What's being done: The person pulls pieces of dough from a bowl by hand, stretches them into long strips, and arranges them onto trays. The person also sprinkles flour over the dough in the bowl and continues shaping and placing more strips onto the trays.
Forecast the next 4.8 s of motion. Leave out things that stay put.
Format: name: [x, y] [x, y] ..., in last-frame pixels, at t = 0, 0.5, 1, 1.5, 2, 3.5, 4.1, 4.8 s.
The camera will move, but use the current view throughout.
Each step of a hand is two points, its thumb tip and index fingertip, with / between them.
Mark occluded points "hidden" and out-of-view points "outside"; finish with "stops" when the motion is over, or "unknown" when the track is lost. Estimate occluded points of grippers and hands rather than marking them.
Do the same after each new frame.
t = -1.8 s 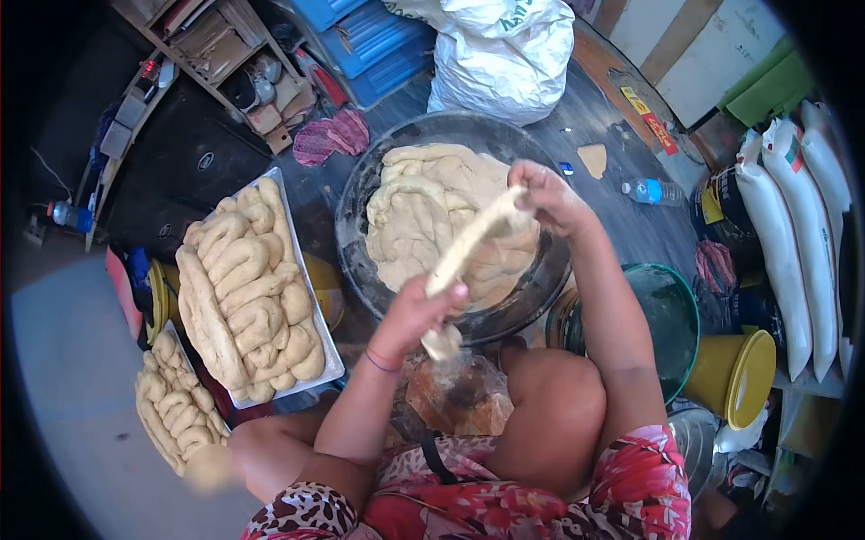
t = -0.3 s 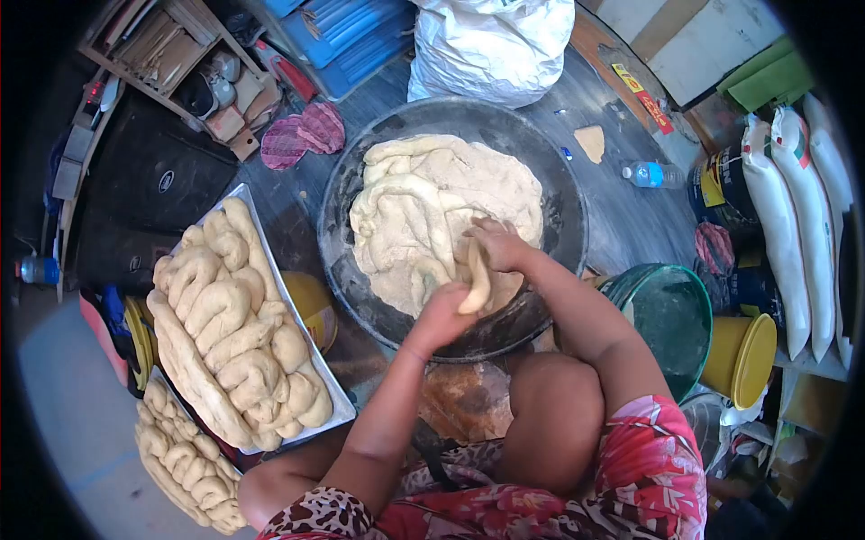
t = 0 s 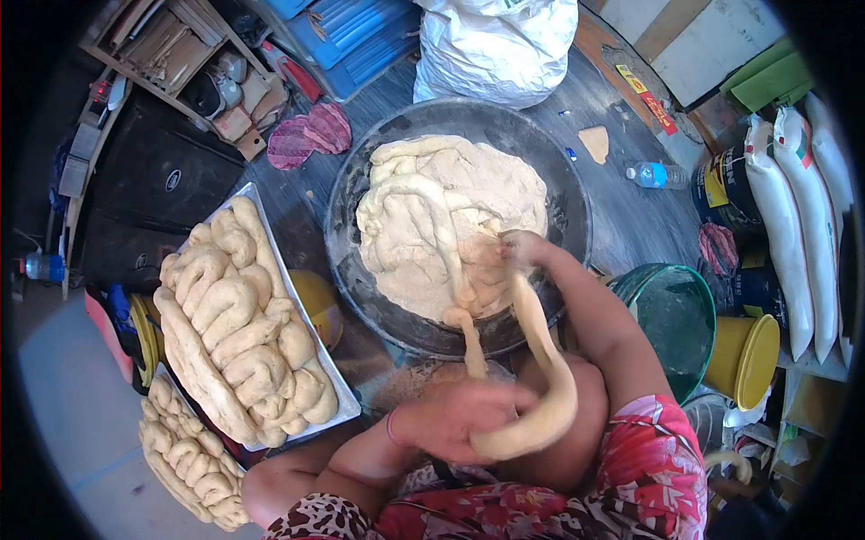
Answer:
long dough strip: [551, 398] [423, 303] [459, 251] [467, 262] [464, 280] [59, 414] outside [156, 482]
left hand: [505, 449]/[518, 432] [411, 311]/[408, 282] [442, 296]/[425, 268] [454, 317]/[445, 283] [455, 323]/[448, 286] unknown
right hand: [497, 255]/[498, 248] [430, 304]/[416, 309] [501, 261]/[496, 220] [505, 276]/[500, 241] [496, 299]/[496, 294] [425, 368]/[425, 340] [134, 290]/[143, 286] [161, 486]/[135, 439]

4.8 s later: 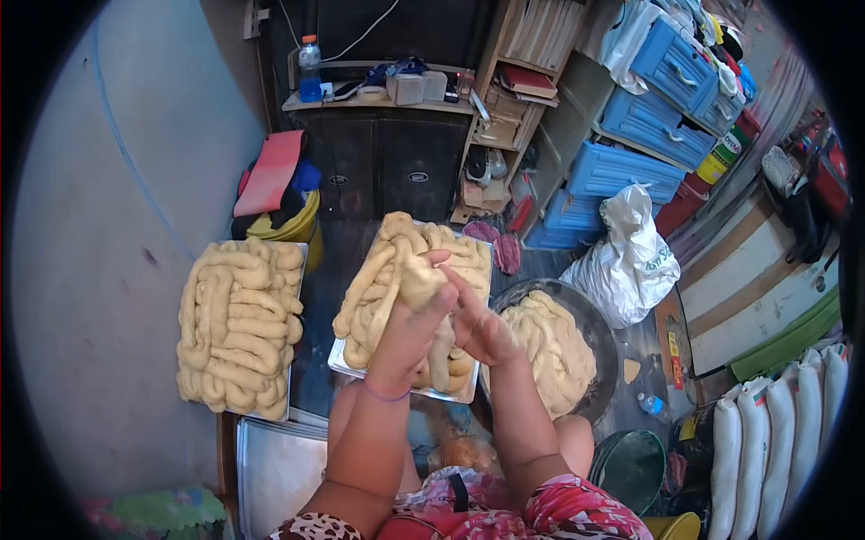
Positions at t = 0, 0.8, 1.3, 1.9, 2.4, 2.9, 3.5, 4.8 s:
long dough strip: [430, 297] [449, 286] [439, 288] [452, 291] stops
long dough strip with thick end: [545, 337] [545, 337] [545, 337] [545, 337] [534, 355] [544, 347] [545, 330] [530, 340]
left hand: [448, 280]/[444, 256] [458, 329]/[445, 307] [464, 332]/[451, 307] [526, 351]/[516, 320] [528, 373]/[523, 343] [536, 368]/[532, 341] [558, 342]/[551, 324] [523, 295]/[530, 277]
right hand: [449, 303]/[439, 267] [438, 249]/[463, 227] [435, 255]/[455, 228] [520, 346]/[534, 334] [519, 399]/[529, 397] [552, 353]/[549, 351] [586, 330]/[570, 313] [605, 305]/[613, 301]

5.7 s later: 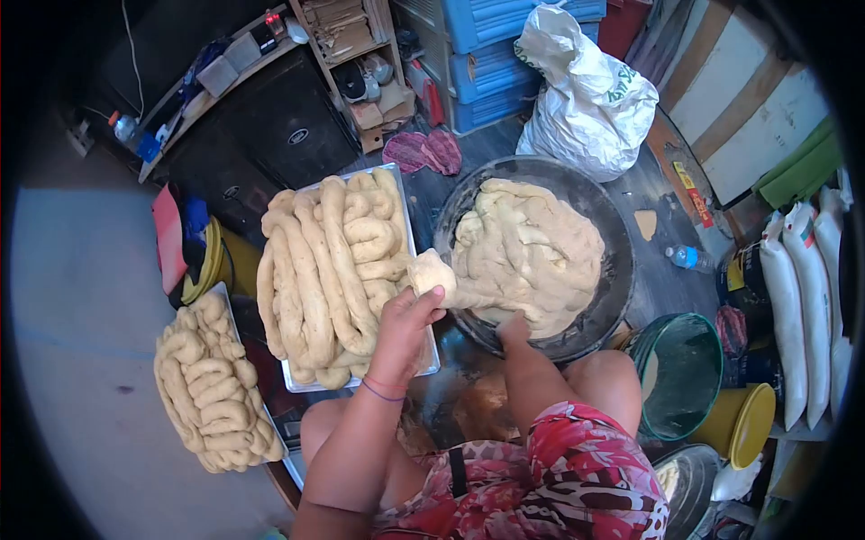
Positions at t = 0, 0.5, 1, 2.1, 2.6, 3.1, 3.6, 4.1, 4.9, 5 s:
long dough strip with thick end: [466, 293] [487, 260] [423, 249] [351, 309] [230, 397] [242, 394] [228, 366] [346, 312] [319, 300] [323, 298]
left hand: [440, 286]/[443, 283] [466, 268]/[483, 267] [271, 255]/[295, 195] [161, 340]/[173, 274] [131, 435]/[120, 401] [133, 397]/[123, 360] [78, 361]/[72, 317] [337, 328]/[316, 285] [282, 327]/[262, 297] [292, 325]/[269, 283]
right hand: [503, 319]/[517, 317] [526, 241]/[517, 249] [492, 303]/[495, 287] [512, 300]/[515, 285] [376, 302]/[371, 276] [363, 317]/[360, 297] [357, 299]/[356, 279] [378, 316]/[366, 252] [381, 302]/[366, 264] [377, 302]/[358, 254]

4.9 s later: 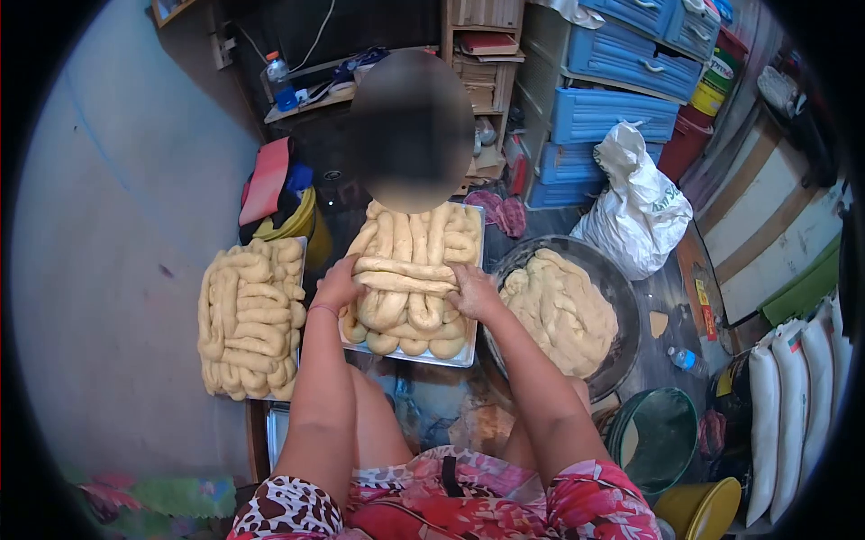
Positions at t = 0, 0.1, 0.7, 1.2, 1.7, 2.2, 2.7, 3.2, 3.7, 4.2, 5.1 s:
shorter dough strip: [560, 262] [560, 262] [560, 262] [560, 262] [560, 262] [560, 262] [560, 262] [549, 254] [591, 265] [677, 219] [518, 349]
left hand: [363, 284]/[355, 256] [367, 289]/[361, 250] [498, 347]/[503, 304] [515, 352]/[519, 322] [506, 343]/[509, 318] [511, 352]/[513, 327] [515, 359]/[520, 333] [510, 352]/[513, 326] [508, 350]/[512, 323] [518, 352]/[524, 324] [506, 347]/[508, 323]
right hand: [453, 293]/[452, 263] [451, 292]/[452, 252] [518, 317]/[520, 288] [576, 348]/[584, 337] [518, 360]/[549, 367] [510, 355]/[530, 354] [550, 324]/[548, 320] [558, 249]/[556, 242] [611, 265]/[610, 264] [716, 181]/[716, 175] [526, 364]/[530, 361]

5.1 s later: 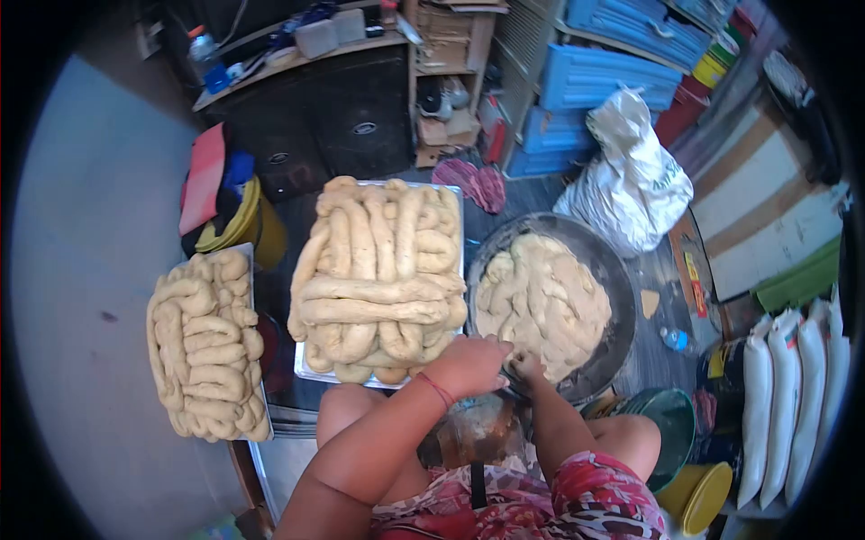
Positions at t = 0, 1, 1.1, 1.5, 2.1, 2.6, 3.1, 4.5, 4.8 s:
shorter dough strip: [511, 359] [384, 218] [324, 220] [346, 266] [334, 255] [346, 250] [355, 252] [372, 255] [372, 255]
left hand: [502, 378]/[503, 347] [320, 240]/[330, 215] [256, 243]/[262, 219] [252, 258]/[242, 246] [287, 249]/[278, 243] [326, 259]/[303, 247] [335, 260]/[319, 246] [504, 369]/[508, 321] [538, 414]/[541, 366]
right hand: [516, 360]/[519, 356] [456, 201]/[455, 178] [397, 220]/[403, 196] [421, 263]/[427, 247] [361, 228]/[352, 216] [365, 238]/[369, 210] [391, 249]/[391, 230] [565, 372]/[570, 336] [592, 376]/[596, 346]

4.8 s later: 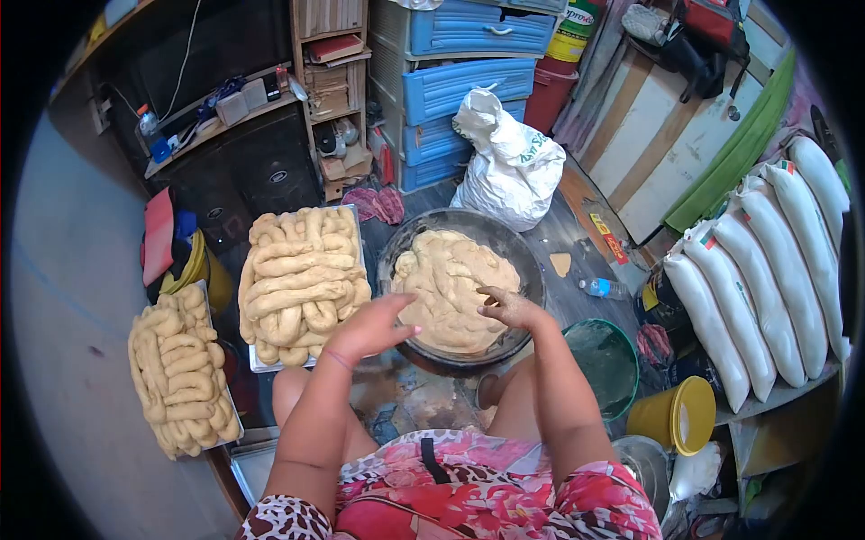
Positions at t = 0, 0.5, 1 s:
left hand: [417, 327]/[413, 294] [428, 347]/[423, 324] [416, 358]/[415, 336]
right hand: [478, 308]/[480, 288] [491, 306]/[492, 291] [481, 257]/[488, 248]

